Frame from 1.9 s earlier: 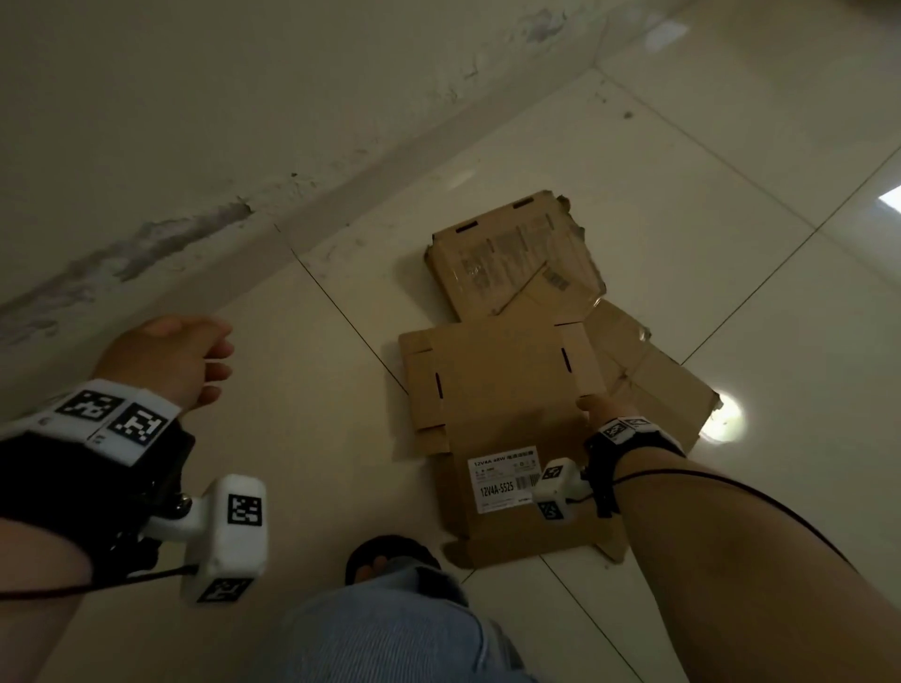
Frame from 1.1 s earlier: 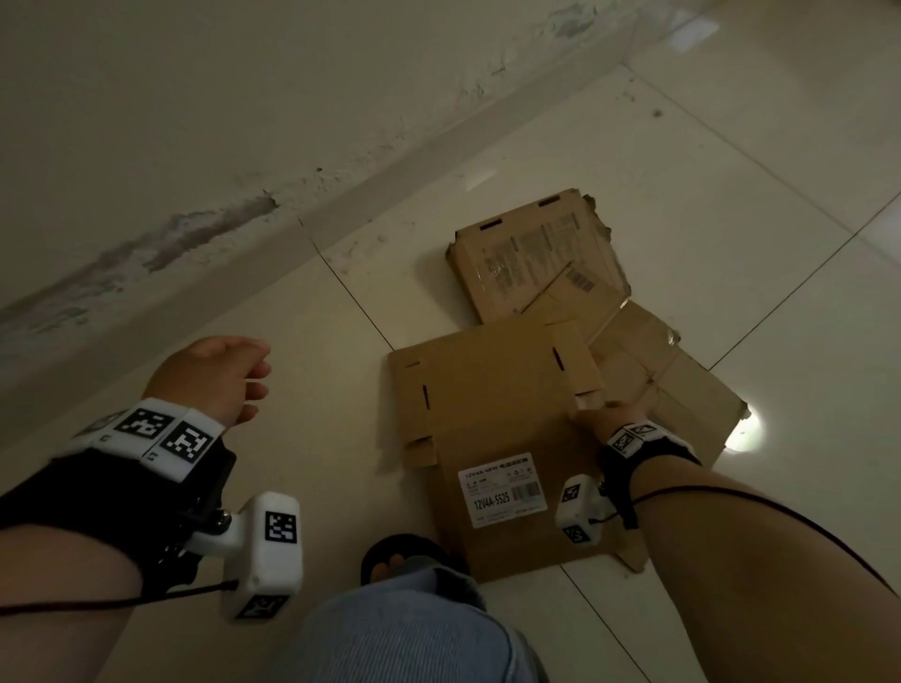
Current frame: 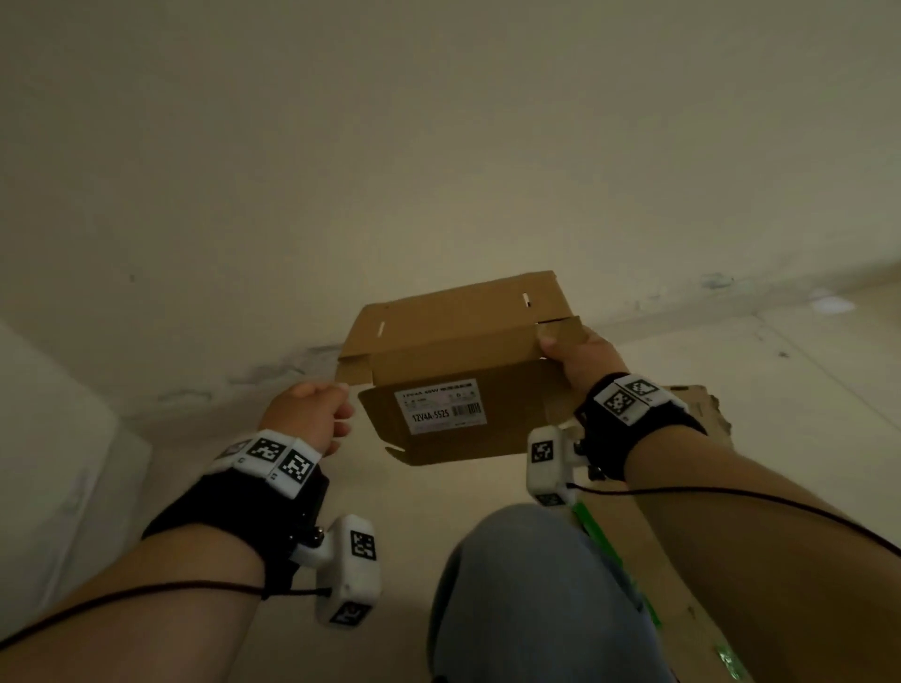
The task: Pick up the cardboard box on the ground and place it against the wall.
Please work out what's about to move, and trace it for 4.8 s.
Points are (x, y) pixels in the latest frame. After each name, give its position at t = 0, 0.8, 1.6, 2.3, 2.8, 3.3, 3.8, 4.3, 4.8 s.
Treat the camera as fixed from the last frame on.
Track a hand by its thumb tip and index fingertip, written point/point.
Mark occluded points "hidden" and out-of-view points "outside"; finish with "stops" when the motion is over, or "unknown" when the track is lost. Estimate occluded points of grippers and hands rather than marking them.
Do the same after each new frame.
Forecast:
plain cardboard box with white label: (458, 363) (123, 347) (71, 389) (59, 409) (55, 401) (30, 403) (38, 420) (126, 435) (176, 462)
left hand: (343, 380)/(350, 387) (90, 400)/(137, 418) (92, 404)/(147, 428) (89, 429)/(111, 449) (85, 430)/(84, 447) (68, 426)/(75, 442) (87, 450)/(88, 462) (158, 464)/(165, 465) (181, 511)/(180, 508)
right hand: (536, 335)/(540, 331) (261, 392)/(262, 367) (197, 493)/(178, 468) (150, 485)/(153, 426) (176, 437)/(152, 416) (170, 423)/(199, 422) (179, 415)/(216, 412) (219, 456)/(226, 456) (253, 483)/(256, 486)

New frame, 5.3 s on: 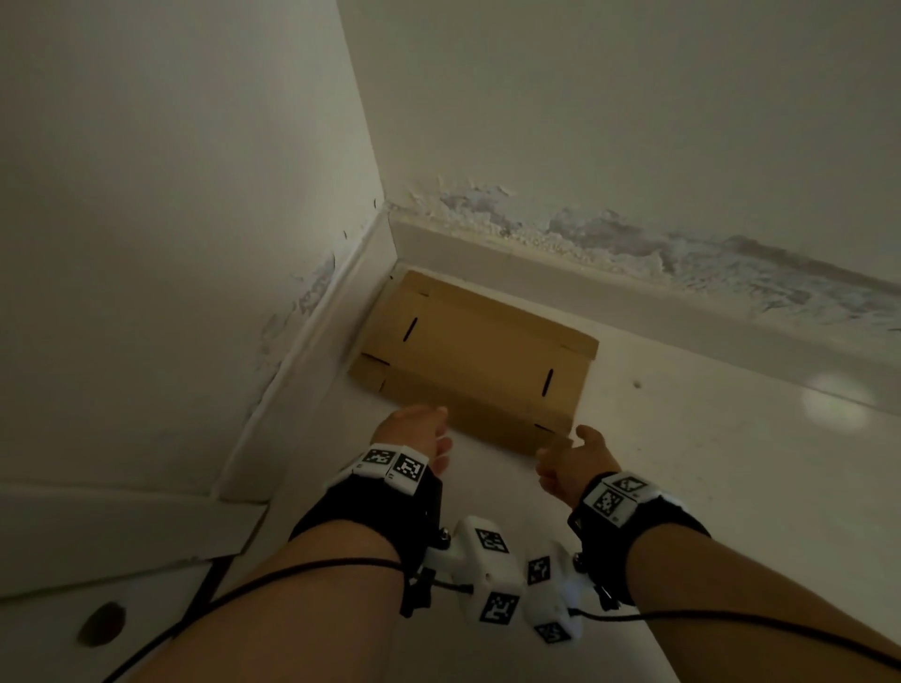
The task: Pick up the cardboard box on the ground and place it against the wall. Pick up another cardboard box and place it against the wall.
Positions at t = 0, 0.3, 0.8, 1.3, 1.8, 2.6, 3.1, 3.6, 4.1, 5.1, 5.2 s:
left hand: (443, 412)/(440, 408) (462, 402)/(470, 414) (684, 382)/(733, 435) unknown
right hand: (538, 456)/(570, 428) (558, 441)/(602, 424) (848, 442)/(859, 424) outside outside outside outside outside unknown

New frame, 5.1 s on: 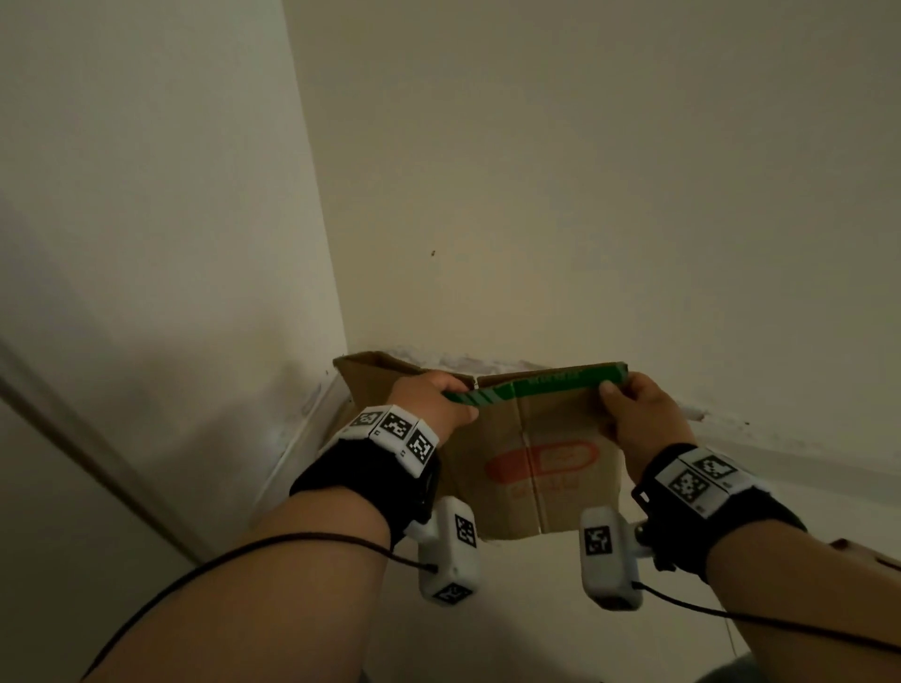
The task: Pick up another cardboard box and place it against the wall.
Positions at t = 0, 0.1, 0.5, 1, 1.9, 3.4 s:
cardboard box with green tape and red logo: (507, 448) (500, 445) (451, 439) (481, 444) (494, 450) (489, 406)
left hand: (475, 409)/(465, 389) (461, 408)/(452, 396) (431, 402)/(434, 397) (443, 410)/(447, 400) (464, 434)/(433, 345) (441, 393)/(391, 356)
right hand: (599, 380)/(593, 384) (582, 386)/(578, 389) (559, 404)/(553, 422) (522, 476)/(521, 415) (544, 447)/(517, 426) (552, 399)/(553, 383)

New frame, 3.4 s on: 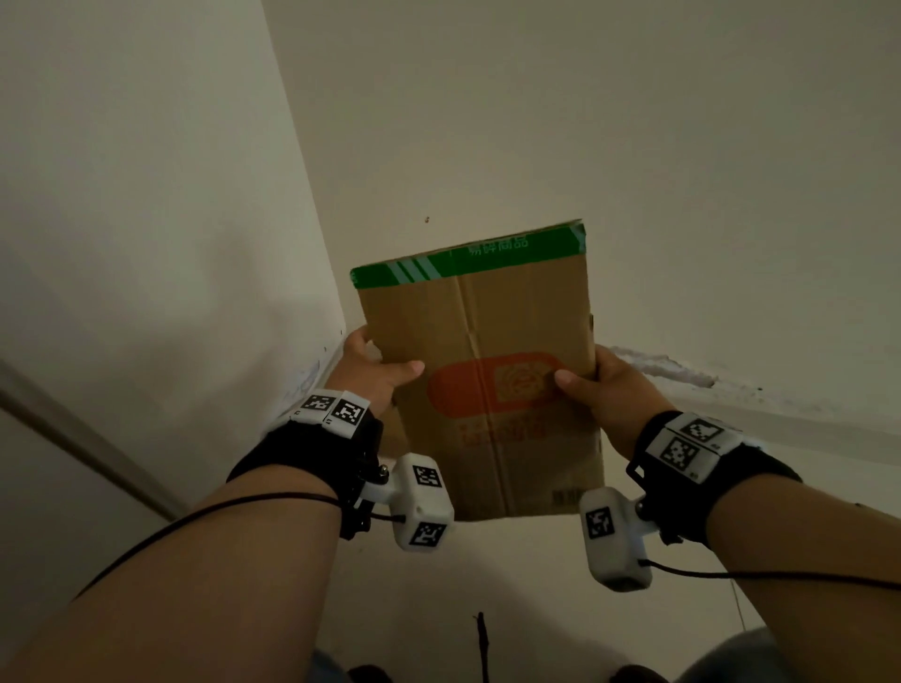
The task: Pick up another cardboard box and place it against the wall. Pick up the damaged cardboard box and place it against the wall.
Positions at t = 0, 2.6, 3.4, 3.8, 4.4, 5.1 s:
cardboard box with green tape and red logo: (483, 377) (409, 399) stops
torn cardboard box with printed text: (894, 521) (894, 521) (894, 521) (894, 521) (894, 521) outside
right hand: (550, 369)/(551, 352) (464, 445)/(487, 428) (683, 390)/(697, 391) (844, 517)/(844, 528) (834, 613)/(835, 582) (859, 597)/(853, 603)

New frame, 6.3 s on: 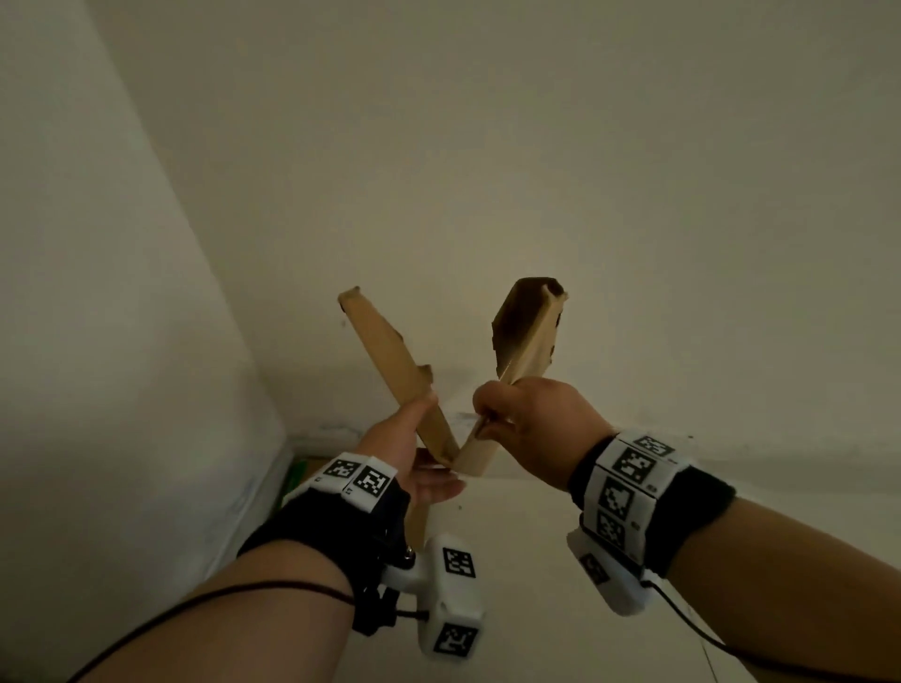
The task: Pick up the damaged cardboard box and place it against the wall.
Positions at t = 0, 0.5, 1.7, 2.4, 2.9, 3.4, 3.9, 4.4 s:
torn cardboard box with printed text: (458, 387) (334, 437) (364, 401) (361, 423) (376, 434) (375, 424) (288, 424) (293, 420)
left hand: (441, 399)/(445, 425) (292, 469)/(292, 450) (334, 493)/(336, 415) (341, 501)/(351, 425) (344, 510)/(364, 435) (374, 533)/(359, 437) (358, 418)/(373, 455) (324, 445)/(320, 451)
right hand: (473, 421)/(476, 408) (446, 410)/(490, 359) (462, 384)/(458, 384) (459, 393)/(444, 374) (458, 415)/(451, 431) (429, 432)/(451, 426) (402, 465)/(389, 449) (377, 453)/(411, 436)

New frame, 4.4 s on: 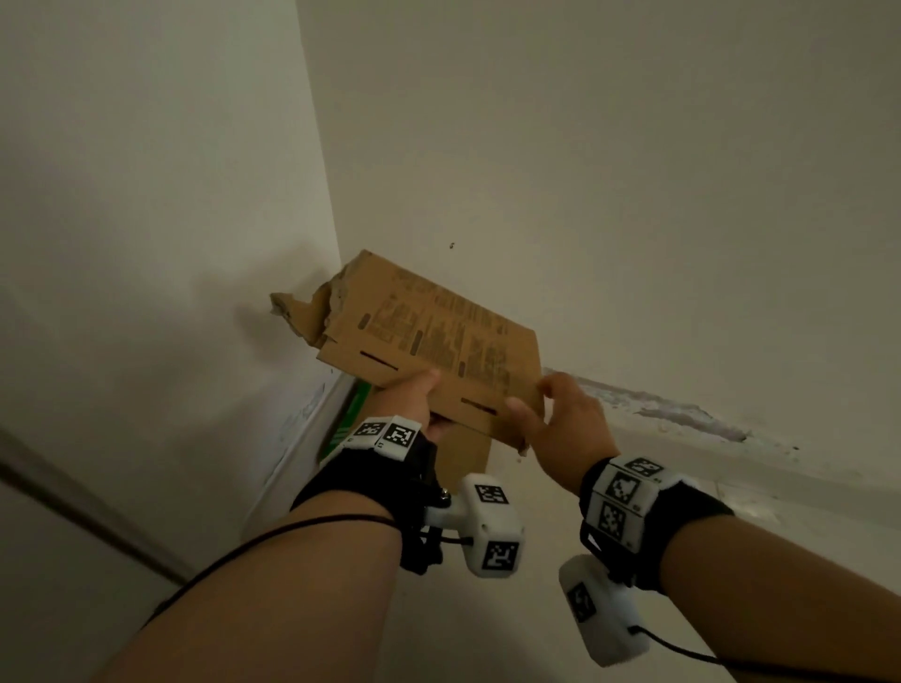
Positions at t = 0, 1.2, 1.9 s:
torn cardboard box with printed text: (434, 342) (417, 421) (413, 428)
left hand: (443, 375)/(437, 381) (385, 449)/(381, 455) (387, 446)/(383, 449)
right hand: (505, 397)/(534, 386) (454, 447)/(472, 452) (458, 444)/(483, 447)

